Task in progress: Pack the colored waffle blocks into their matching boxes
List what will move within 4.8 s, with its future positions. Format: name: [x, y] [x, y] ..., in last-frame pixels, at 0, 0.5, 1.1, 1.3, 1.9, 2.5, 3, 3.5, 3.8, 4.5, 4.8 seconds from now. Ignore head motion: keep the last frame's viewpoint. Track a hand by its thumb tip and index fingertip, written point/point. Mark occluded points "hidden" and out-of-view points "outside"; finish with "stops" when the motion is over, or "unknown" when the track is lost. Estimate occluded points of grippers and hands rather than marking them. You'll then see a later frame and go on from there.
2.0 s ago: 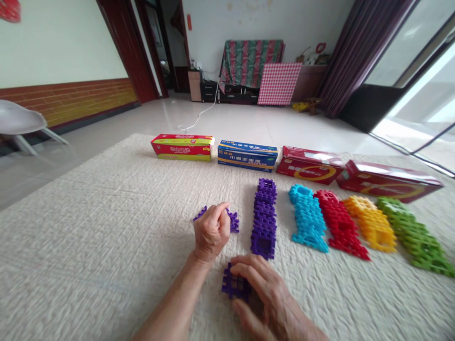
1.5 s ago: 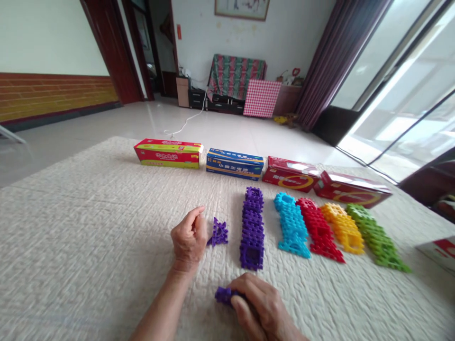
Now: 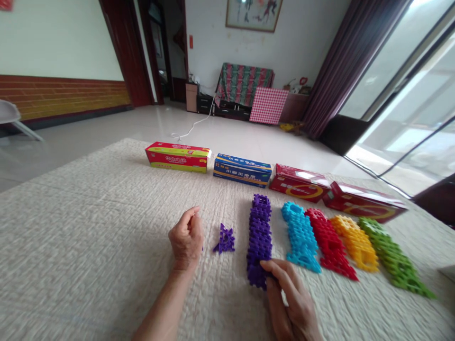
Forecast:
purple triangular waffle block: hidden hidden [200, 229] [200, 224] [194, 215] [212, 236] [216, 241] stops
purple triangular waffle block: [225, 240] [225, 240] [225, 240] [225, 240] [207, 245] [217, 275] [240, 264] [256, 284] stops
left hand: [196, 215]/[200, 210] [198, 220]/[202, 214] [196, 237]/[208, 224] [196, 230]/[205, 217] [195, 219]/[198, 210] [209, 241]/[219, 227] [210, 242]/[222, 237] stops
right hand: [273, 280]/[264, 265] [268, 276]/[264, 259] [272, 278]/[266, 266] [249, 280]/[235, 266] [219, 250]/[207, 243] [223, 289]/[211, 260] [250, 265]/[247, 257] [267, 289]/[261, 280] [266, 288]/[259, 281] [235, 326]/[223, 325] [257, 306]/[247, 302]

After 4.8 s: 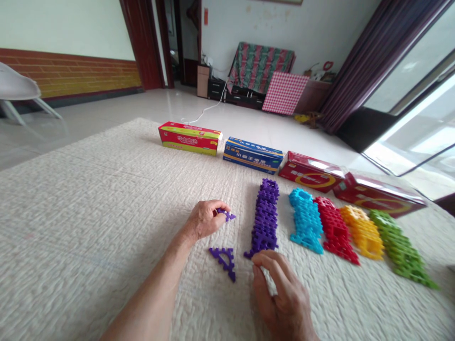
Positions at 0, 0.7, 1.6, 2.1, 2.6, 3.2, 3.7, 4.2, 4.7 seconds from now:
purple triangular waffle block: [226, 215] [227, 214] [236, 217] [264, 254] [265, 262] hidden hidden hidden hidden
purple triangular waffle block: [225, 260] [222, 263] [258, 263] [258, 263] hidden hidden hidden hidden hidden
left hand: [222, 215]/[230, 214] [224, 215]/[232, 214] [232, 221]/[240, 214] [259, 254]/[269, 251] [258, 265]/[269, 262] [262, 257]/[267, 240] [253, 237]/[249, 218] [222, 204]/[230, 196] [193, 149]/[199, 135]
right hand: [261, 271]/[252, 266] [232, 278]/[221, 257] [278, 270]/[277, 248] [306, 255]/[293, 242] [306, 254]/[293, 241] [303, 252]/[291, 241] [292, 250]/[286, 236] unknown

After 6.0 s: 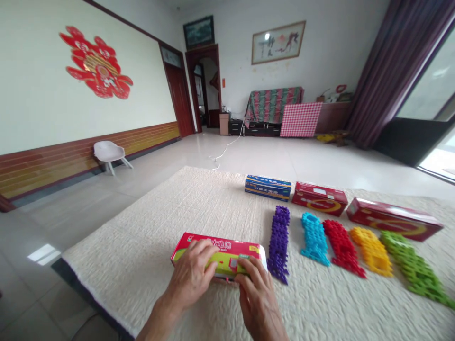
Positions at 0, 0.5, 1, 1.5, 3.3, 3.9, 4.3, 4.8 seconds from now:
red and green cardboard box: [219, 258] [217, 259] [219, 262] [219, 261] [220, 256] [218, 265] [221, 263] [223, 267]
left hand: [212, 264]/[220, 255] [196, 270]/[207, 242] [186, 271]/[201, 241] [185, 270]/[202, 244] [179, 228]/[173, 217] [184, 236]/[181, 234] [193, 247]/[200, 238] [198, 246]/[208, 243]
right hand: [247, 284]/[234, 282] [246, 283]/[235, 285] [246, 283]/[235, 285] [246, 280]/[237, 281] [261, 274]/[259, 248] [261, 265]/[260, 256] [259, 270]/[252, 254] [256, 267]/[252, 253]

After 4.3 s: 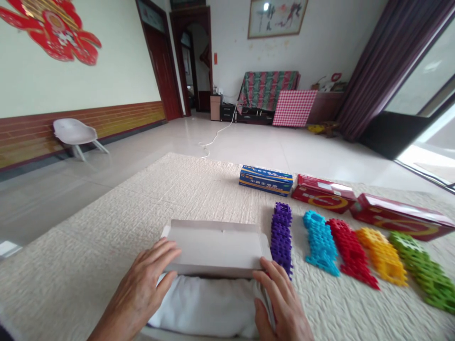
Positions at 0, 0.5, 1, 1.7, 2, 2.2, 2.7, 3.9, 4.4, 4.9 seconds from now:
red and green cardboard box: [212, 289] [214, 293] [218, 256] [233, 240] [232, 238] [232, 239] [232, 239] [224, 229] [230, 233] [233, 235]
stack of purple triangular waffle blocks: [282, 288] [282, 288] [282, 288] [282, 288] [280, 283] [278, 282] [279, 279] [276, 243] [224, 217] [201, 217]
left hand: [173, 265]/[182, 251] [179, 262]/[194, 254] [189, 225]/[201, 224] [208, 210]/[219, 210] [208, 211]/[218, 210] [208, 211]/[218, 210] [208, 211]/[217, 211] [269, 249]/[284, 238] [221, 219]/[224, 220] [199, 219]/[203, 215]
right hand: [263, 296]/[254, 274] [259, 293]/[253, 273] [309, 283]/[304, 264] [298, 287]/[296, 281] [289, 289]/[290, 283] [288, 290]/[291, 291] [285, 287]/[284, 286] [287, 259]/[286, 244] [254, 226]/[247, 216] [262, 233]/[254, 224]

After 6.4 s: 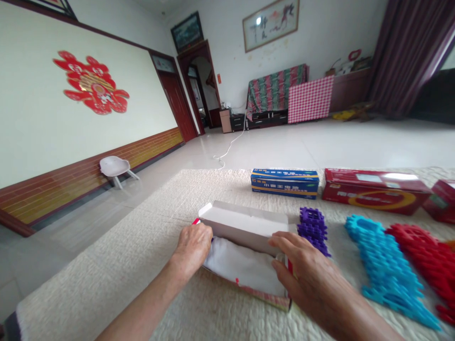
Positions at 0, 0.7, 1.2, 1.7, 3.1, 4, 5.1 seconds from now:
red and green cardboard box: [244, 255] [241, 256] [233, 254] [238, 253] [241, 254] stops
purple square waffle block: hidden hidden hidden hidden [274, 263] [224, 262] [224, 262]
left hand: [205, 234]/[206, 241] [196, 216]/[199, 218] [196, 218]/[199, 214] [199, 220]/[205, 215] stops
right hand: [280, 259]/[267, 245] [282, 257]/[267, 243] [283, 243]/[271, 237] [346, 313]/[338, 294] [265, 275]/[265, 242] [287, 249]/[285, 248] [327, 308]/[325, 280]

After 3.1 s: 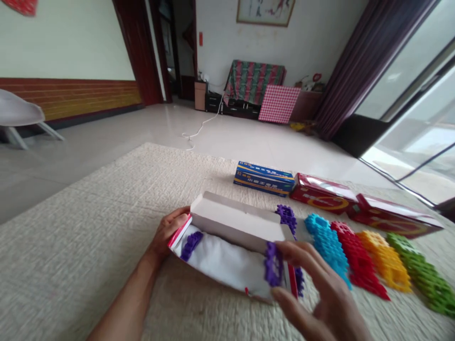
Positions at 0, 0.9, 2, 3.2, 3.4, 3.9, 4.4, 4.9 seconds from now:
red and green cardboard box: [233, 253] [235, 254] [233, 253] [236, 246] stops
purple square waffle block: [273, 264] [210, 260] stops
purple square waffle block: hidden hidden [300, 284] [208, 253] [201, 260] stops
right hand: [277, 284]/[276, 249] [292, 254]/[289, 253] [299, 291]/[300, 270] [214, 250]/[206, 248] [202, 244]/[195, 249] [196, 240]/[188, 244] [199, 235]/[193, 237] [213, 251]/[208, 258]

